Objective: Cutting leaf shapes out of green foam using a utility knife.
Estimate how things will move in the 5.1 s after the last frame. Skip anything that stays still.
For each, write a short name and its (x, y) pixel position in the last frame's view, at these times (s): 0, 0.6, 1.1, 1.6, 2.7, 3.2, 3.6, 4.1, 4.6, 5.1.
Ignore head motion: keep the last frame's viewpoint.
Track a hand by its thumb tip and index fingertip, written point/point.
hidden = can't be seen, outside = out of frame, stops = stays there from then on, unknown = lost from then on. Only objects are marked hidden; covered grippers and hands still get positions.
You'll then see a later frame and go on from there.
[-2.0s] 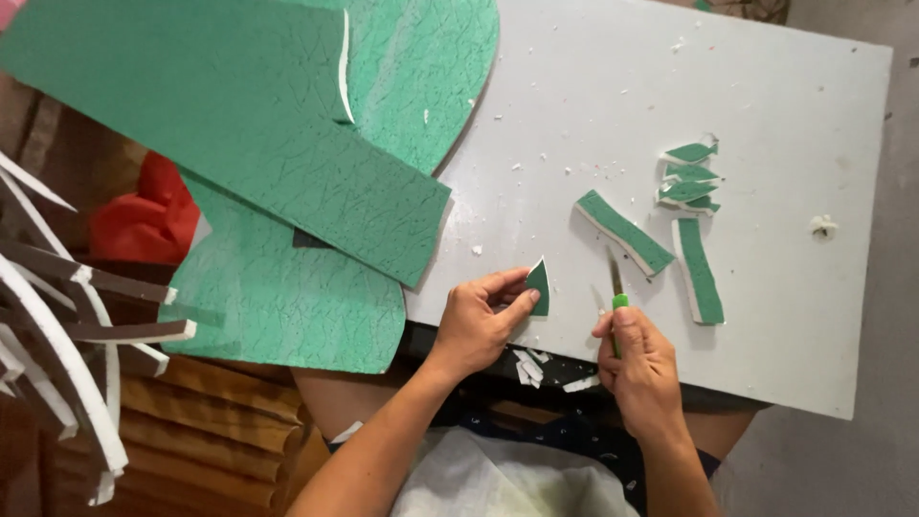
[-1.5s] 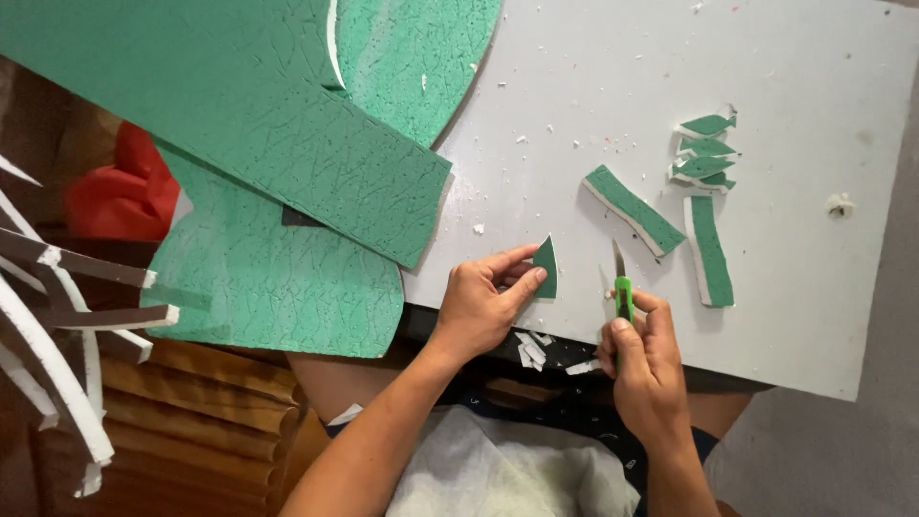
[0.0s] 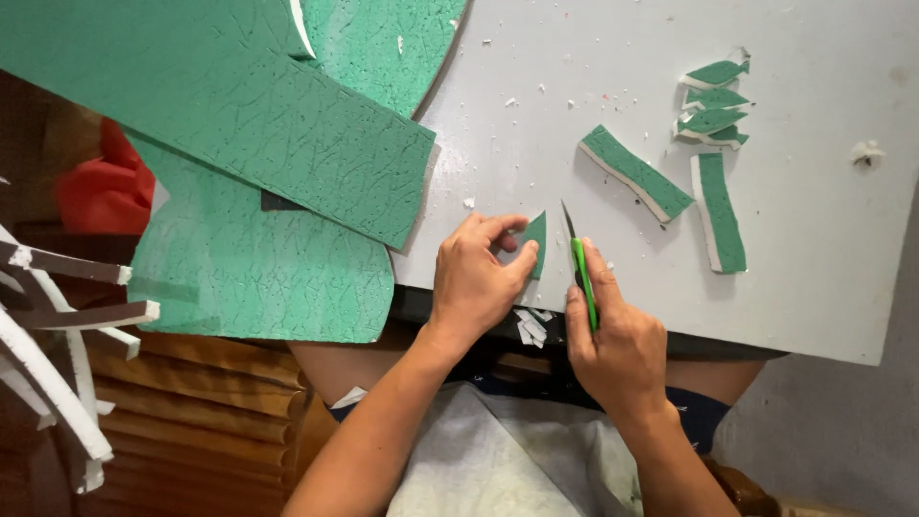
green utility knife: (580, 263) (600, 257) (557, 244) (554, 235) (559, 232) (557, 228) (554, 224) (558, 235) (563, 251) (578, 189)
small pointed green foam piece: (534, 244) (543, 214) (532, 204) (534, 204) (533, 205) (532, 209) (532, 206) (533, 206) (530, 209) (526, 211)
left hand: (534, 244)/(526, 222) (540, 226)/(535, 199) (528, 208)/(529, 174) (529, 209)/(521, 169) (533, 212)/(527, 193) (532, 214)/(527, 194) (532, 214)/(527, 194) (533, 214)/(527, 194) (531, 214)/(526, 194) (520, 213)/(517, 163)
right hand: (573, 292)/(577, 238) (592, 291)/(602, 243) (551, 265)/(559, 212) (552, 263)/(555, 209) (567, 274)/(568, 220) (565, 273)/(566, 217) (567, 271)/(565, 216) (568, 279)/(568, 224) (573, 289)/(567, 237) (563, 213)/(567, 171)

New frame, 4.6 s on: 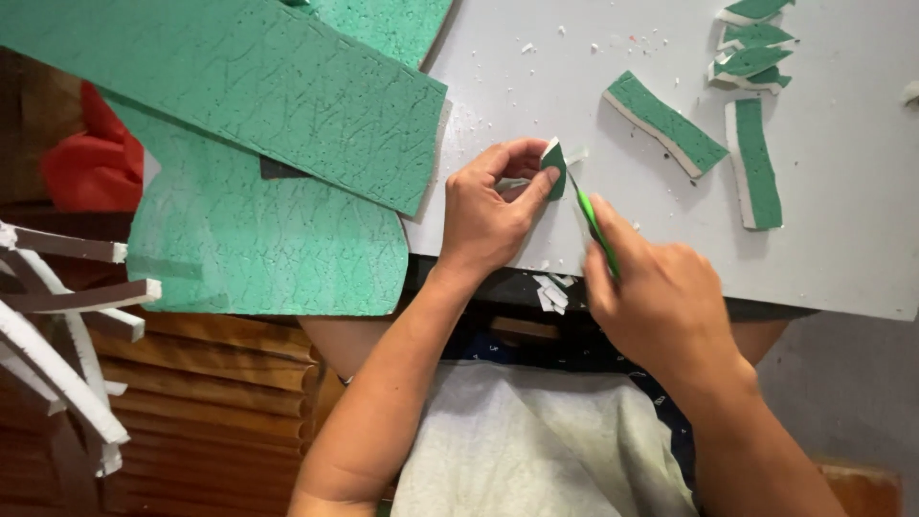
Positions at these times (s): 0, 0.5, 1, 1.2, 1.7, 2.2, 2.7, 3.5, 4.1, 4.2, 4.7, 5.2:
green utility knife: (589, 213) (606, 144) (657, 227) (610, 230) (586, 228) (587, 224) (586, 224) (583, 222) (579, 219) (579, 218) (661, 237) (600, 225)
left hand: (554, 173)/(548, 151) (543, 173)/(539, 117) (549, 180)/(541, 141) (552, 185)/(543, 136) (554, 186)/(546, 145) (556, 189)/(552, 148) (558, 189)/(553, 152) (556, 190)/(552, 153) (556, 192)/(551, 155) (556, 190)/(551, 154) (552, 188)/(549, 145) (548, 188)/(542, 166)
right hand: (600, 254)/(592, 198) (588, 171)/(593, 124) (655, 264)/(654, 205) (605, 264)/(618, 205) (587, 260)/(590, 204) (591, 258)/(590, 202) (593, 259)/(591, 205) (595, 261)/(584, 208) (593, 253)/(580, 210) (593, 254)/(579, 214) (665, 277)/(666, 217) (605, 250)/(597, 202)

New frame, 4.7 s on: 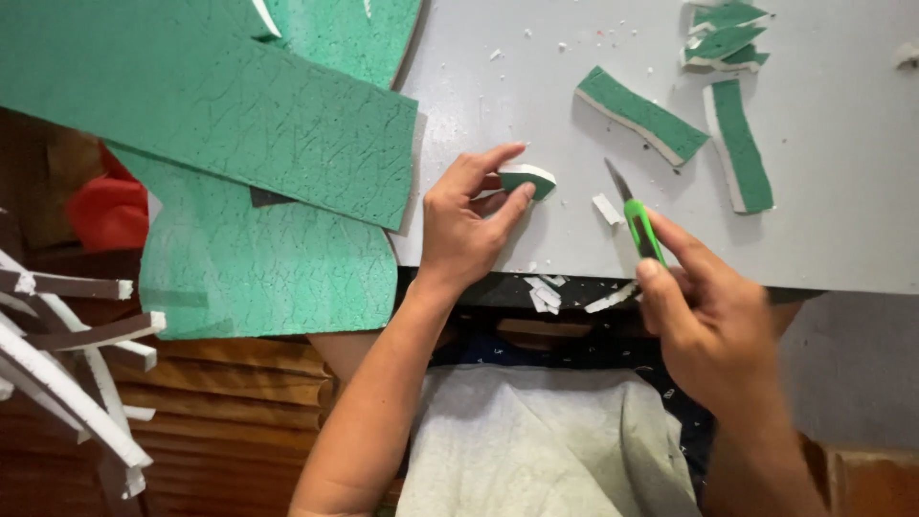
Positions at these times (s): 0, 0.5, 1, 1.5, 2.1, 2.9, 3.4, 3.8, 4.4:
green utility knife: (640, 230) (581, 223) (584, 216) (565, 222) (563, 217) (559, 219) (586, 231) (566, 225) (570, 224)
left hand: (530, 190)/(522, 148) (527, 190)/(518, 169) (526, 185)/(509, 174) (525, 187)/(539, 167) (527, 186)/(541, 163) (530, 186)/(538, 161) (530, 197)/(514, 175) (530, 195)/(516, 178) (530, 197)/(517, 185)
right hand: (646, 271)/(645, 210) (587, 247)/(576, 199) (588, 247)/(589, 194) (565, 250)/(562, 195) (567, 250)/(562, 195) (574, 257)/(562, 202) (591, 253)/(585, 203) (571, 245)/(561, 198) (583, 251)/(566, 205)

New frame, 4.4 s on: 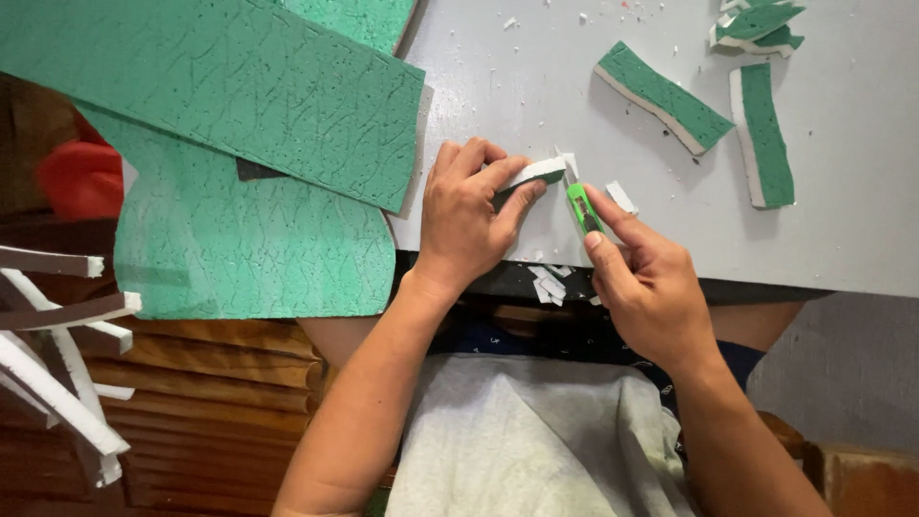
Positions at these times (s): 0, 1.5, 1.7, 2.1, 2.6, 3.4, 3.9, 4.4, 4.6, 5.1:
green utility knife: (584, 213) (574, 210) (585, 225) (676, 252) (578, 180) (602, 167) (607, 218) (566, 223) (566, 224) (584, 236)
left hand: (542, 182)/(529, 168) (542, 188)/(528, 172) (539, 188)/(528, 171) (533, 181)/(535, 162) (525, 191)/(519, 173) (524, 190)/(515, 160) (532, 183)/(525, 156) (536, 184)/(526, 162) (540, 185)/(527, 163) (544, 196)/(536, 174)
right hand: (596, 242)/(580, 193) (591, 240)/(570, 192) (608, 256)/(590, 204) (686, 282)/(671, 248) (536, 209)/(567, 165) (598, 186)/(596, 160) (597, 265)/(610, 203) (562, 262)/(569, 194) (563, 263)/(570, 195) (582, 279)/(584, 211)

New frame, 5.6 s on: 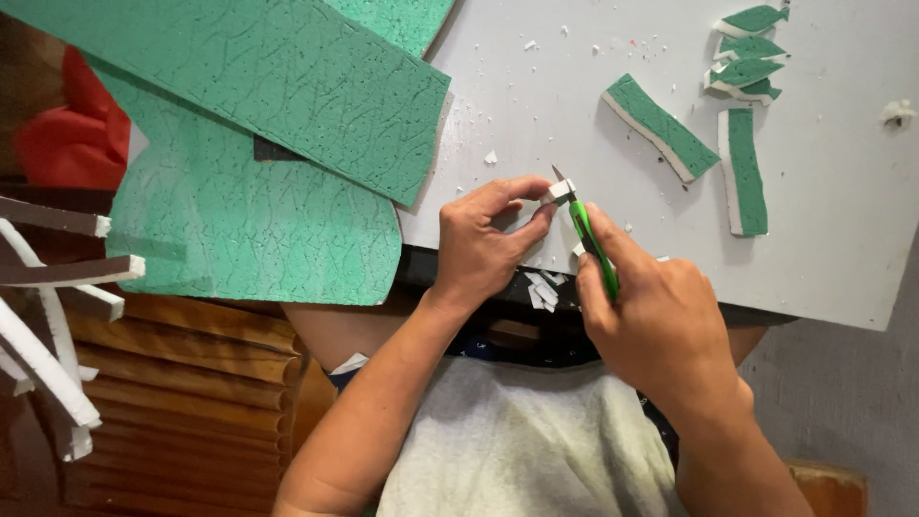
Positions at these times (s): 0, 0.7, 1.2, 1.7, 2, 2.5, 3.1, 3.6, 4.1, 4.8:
green utility knife: (584, 230) (579, 230) (605, 232) (581, 219) (576, 221) (568, 212) (580, 215) (575, 218) (566, 209) (560, 213)
small pointed green foam piece: (559, 194) (554, 193) (548, 169) (548, 168) (548, 169) (546, 173) (546, 167) (547, 169) (547, 171) (525, 160)
left hand: (551, 209)/(551, 187) (549, 206)/(544, 185) (541, 181)/(525, 158) (538, 178)/(526, 163) (538, 182)/(530, 173) (541, 184)/(533, 181) (537, 181)/(527, 173) (537, 183)/(527, 175) (539, 185)/(529, 178) (524, 174)/(510, 148)
right hand: (590, 267)/(588, 209) (589, 267)/(580, 206) (606, 256)/(602, 202) (587, 236)/(579, 189) (583, 240)/(569, 196) (575, 225)/(561, 186) (587, 233)/(575, 190) (584, 236)/(571, 196) (571, 226)/(555, 187) (574, 224)/(547, 186)

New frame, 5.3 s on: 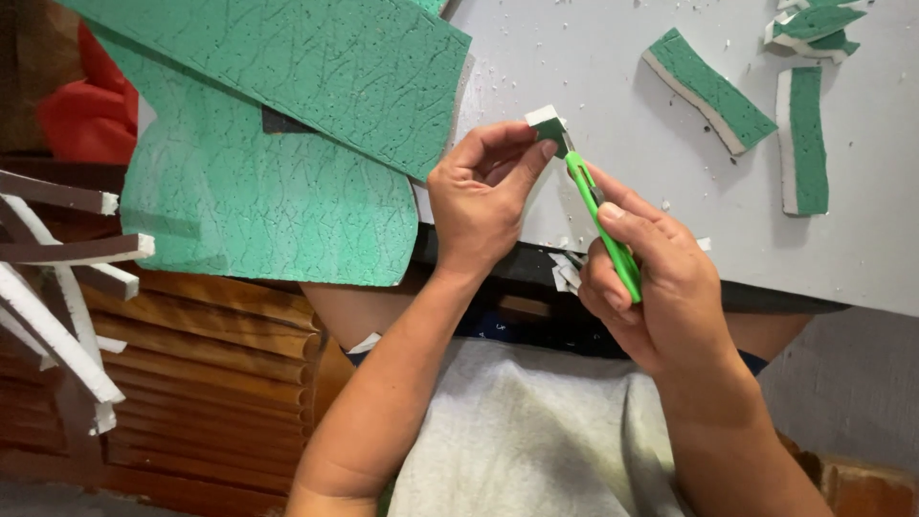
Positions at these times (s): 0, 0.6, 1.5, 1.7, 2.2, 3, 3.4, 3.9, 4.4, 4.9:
green utility knife: (590, 195) (591, 191) (586, 198) (638, 251) (633, 165) (610, 199) (605, 198) (600, 194) (598, 191) (599, 198)
small pointed green foam piece: (549, 131) (558, 139) (552, 135) (554, 141) (555, 150) (570, 163) stops
left hand: (549, 146)/(532, 133) (557, 159)/(543, 140) (552, 152)/(538, 135) (554, 151)/(522, 110) (549, 156)/(535, 102) (566, 164)/(559, 121) stops
right hand: (605, 211)/(571, 167) (609, 204)/(568, 164) (604, 211)/(561, 161) (651, 264)/(625, 222) (627, 190)/(632, 154) (625, 250)/(616, 186) (628, 252)/(610, 181) (623, 250)/(599, 180) (618, 243)/(605, 172) (618, 246)/(606, 177)

